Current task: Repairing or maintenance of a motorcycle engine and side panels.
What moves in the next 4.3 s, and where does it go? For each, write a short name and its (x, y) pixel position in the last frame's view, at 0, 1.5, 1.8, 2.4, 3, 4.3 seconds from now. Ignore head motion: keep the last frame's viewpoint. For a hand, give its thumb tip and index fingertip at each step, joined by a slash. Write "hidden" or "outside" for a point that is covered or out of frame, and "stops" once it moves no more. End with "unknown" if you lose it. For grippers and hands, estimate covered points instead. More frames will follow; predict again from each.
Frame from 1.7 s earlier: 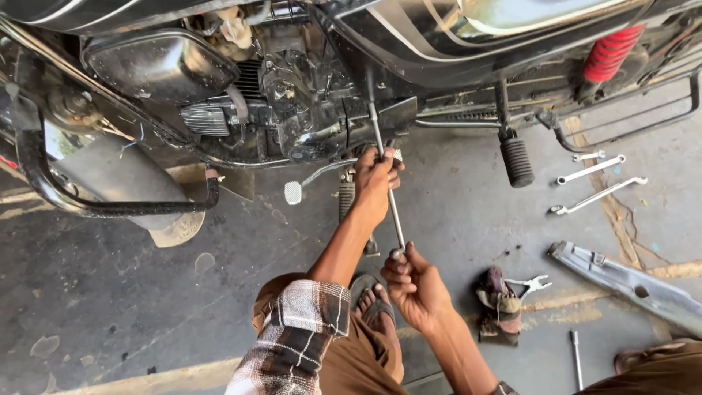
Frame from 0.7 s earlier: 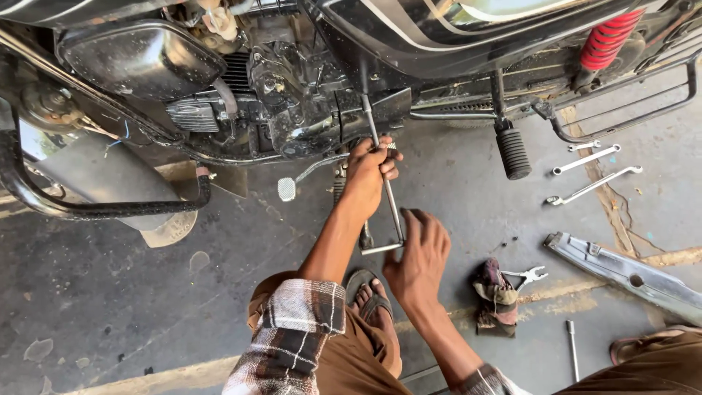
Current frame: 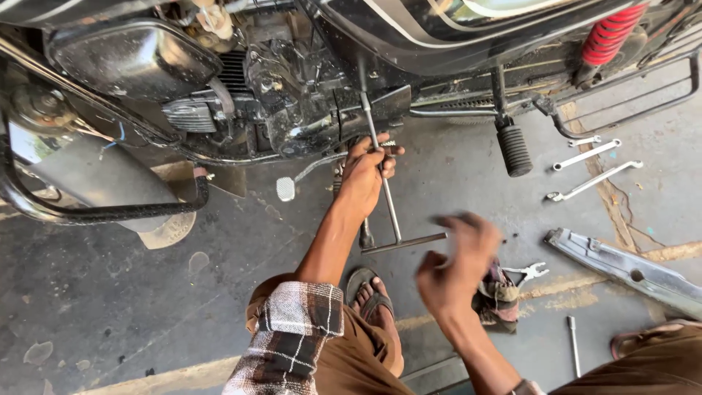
steel T-handle socket wrench: (382, 172) (381, 178) (388, 170) (380, 164) (382, 164) (466, 215)
left hand: (382, 151)/(388, 136) (379, 145)/(387, 136) (379, 137)/(390, 138) (350, 184)/(372, 183) (367, 192)/(393, 183) (450, 213)/(465, 212)
right hand: (446, 238)/(465, 213) (382, 222)/(385, 208) (396, 221)/(405, 194) (382, 225)/(389, 193) (377, 236)/(393, 207) (536, 239)/(506, 217)

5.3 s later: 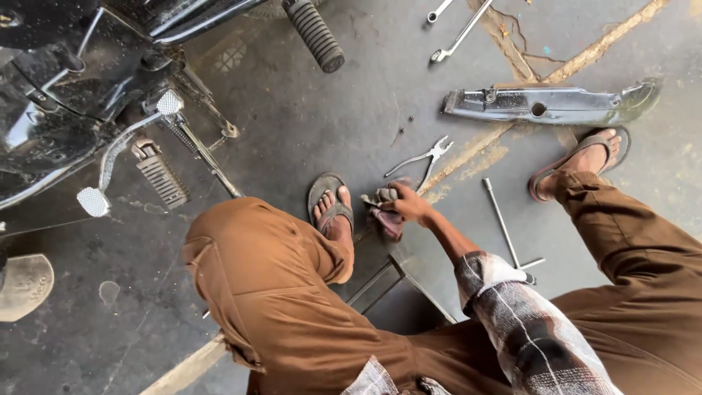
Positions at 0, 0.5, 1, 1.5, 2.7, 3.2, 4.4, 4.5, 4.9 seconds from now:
steel T-handle socket wrench: (243, 302) (252, 348) hidden hidden hidden hidden hidden hidden hidden
steel T-handle socket wrench: (502, 225) (502, 225) (483, 217) (475, 214) hidden (478, 248) stops
dirty maroon rag: (387, 211) (371, 139) (438, 153) (426, 185) (410, 242) (410, 242) (410, 242) (410, 242) (382, 237)
long metal chain guard: (548, 105) (548, 105) (548, 105) (548, 105) (557, 124) (681, 141) (680, 258) (673, 265) (643, 254)
left hand: (221, 309)/(217, 309) (180, 258)/(153, 243) (482, 197)/(491, 178) (441, 221)/(440, 220) (402, 240)/(416, 199) (394, 251)/(413, 209) unknown
right hand: (383, 204)/(387, 183) (401, 137)/(392, 128) (491, 180)/(493, 147) (478, 239)/(486, 234) (504, 108)/(513, 159) (697, 139)/(649, 148) (653, 260)/(683, 274) (669, 254)/(693, 265) (503, 216)/(508, 214)

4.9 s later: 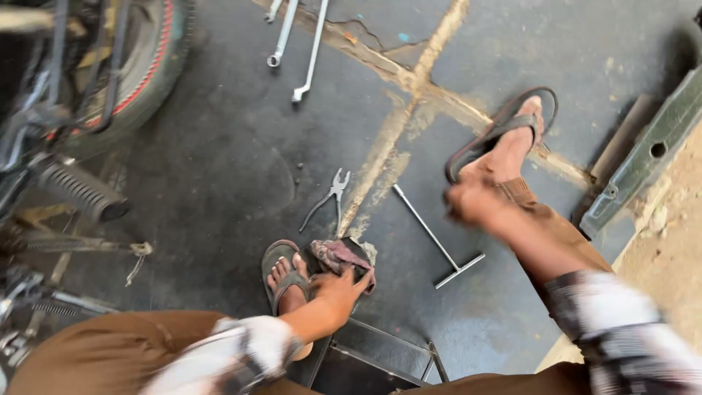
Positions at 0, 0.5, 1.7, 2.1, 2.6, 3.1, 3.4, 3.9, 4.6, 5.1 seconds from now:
steel T-handle socket wrench: (427, 229) (400, 213) outside outside outside outside (17, 210) (26, 195) (39, 194) (37, 213)
dirty maroon rag: (344, 258) (331, 267) outside stops
left hand: (338, 311)/(367, 278) (360, 278)/(362, 252) outside/(6, 210) (4, 229)/outside (32, 261)/(42, 289) (18, 303)/(59, 290) outside/(15, 259) (69, 168)/(60, 155) (65, 156)/(75, 157) (48, 175)/(65, 169)
right hand: (461, 183)/(466, 177) (409, 220)/(410, 214) (38, 278)/(32, 251) (77, 235)/(74, 238) (41, 286)/(41, 271) (90, 276)/(87, 249) (145, 222)/(82, 198) (93, 223)/(117, 215) (85, 214)/(114, 198) (90, 221)/(100, 249)

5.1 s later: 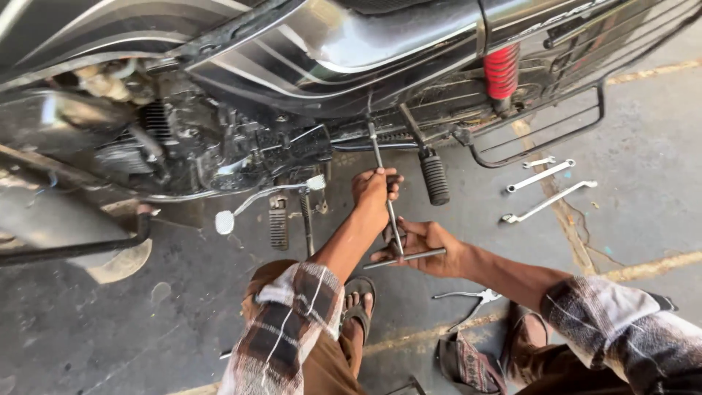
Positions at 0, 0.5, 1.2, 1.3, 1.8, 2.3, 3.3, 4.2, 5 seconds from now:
steel T-handle socket wrench: (385, 189) (390, 187) (381, 194) (381, 193) (379, 194) (385, 197) (397, 200) stops
left hand: (380, 166)/(390, 172) (389, 163)/(394, 173) (378, 166)/(387, 174) (383, 168)/(381, 173) (379, 168)/(386, 177) (376, 168)/(388, 178) (405, 192)/(417, 205) (404, 190)/(416, 204) (403, 184)/(416, 200)
right hand: (400, 217)/(386, 233) (395, 226)/(408, 201) (387, 230)/(375, 230) (384, 232)/(376, 231) (383, 227)/(374, 226) (427, 230)/(428, 254) (421, 269)/(421, 261) (424, 269)/(436, 259) (424, 262)/(411, 271)

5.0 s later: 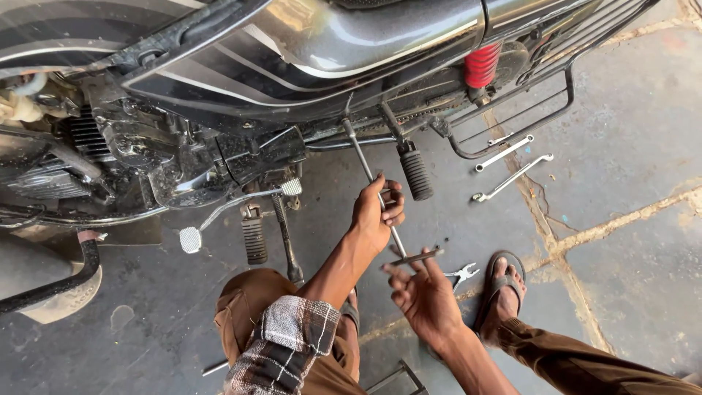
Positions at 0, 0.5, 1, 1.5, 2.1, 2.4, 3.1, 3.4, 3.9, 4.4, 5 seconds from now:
left hand: (380, 174)/(395, 189) (377, 175)/(392, 188) (378, 177)/(394, 191) (378, 178)/(390, 189) (376, 173)/(390, 186) (377, 174)/(391, 186) (375, 172)/(386, 183) (374, 170)/(386, 180) (363, 165)/(376, 176) (360, 161)/(375, 170) (364, 133)/(355, 129)
right hand: (410, 254)/(397, 264) (397, 293)/(401, 272) (414, 254)/(378, 275) (400, 266)/(416, 261) (393, 268)/(406, 255) (399, 263)/(394, 267) (393, 263)/(391, 257) (409, 266)/(418, 262) (401, 272)/(410, 254) (385, 232)/(378, 233) (376, 232)/(385, 232)

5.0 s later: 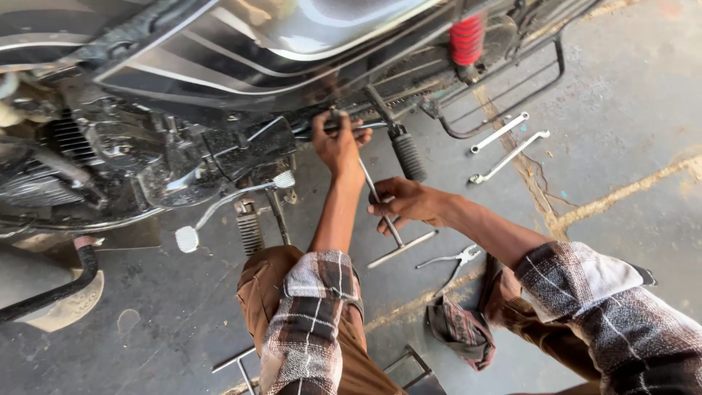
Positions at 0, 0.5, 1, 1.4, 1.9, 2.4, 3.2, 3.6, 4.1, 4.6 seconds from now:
steel T-handle socket wrench: (367, 181) (482, 271) (529, 326) (581, 286) (577, 202) (590, 161) (504, 129) (486, 121) (485, 120) (484, 129)
left hand: (346, 113)/(337, 110) (366, 160)/(368, 169) (414, 252)/(409, 247) (405, 252)/(401, 238) (456, 254)/(467, 233) (438, 212)/(438, 201) (529, 176)/(532, 154) (557, 173)/(551, 174) (489, 149)/(492, 162) (489, 123)/(500, 127)
right hand: (366, 213)/(376, 213) (510, 302)/(499, 295) (545, 346)/(560, 355) (576, 291)/(581, 301) (667, 238)/(621, 232) (597, 185)/(585, 196) (500, 165)/(492, 160) (493, 166)/(487, 158) (507, 180)/(509, 157) (544, 161)/(523, 195)

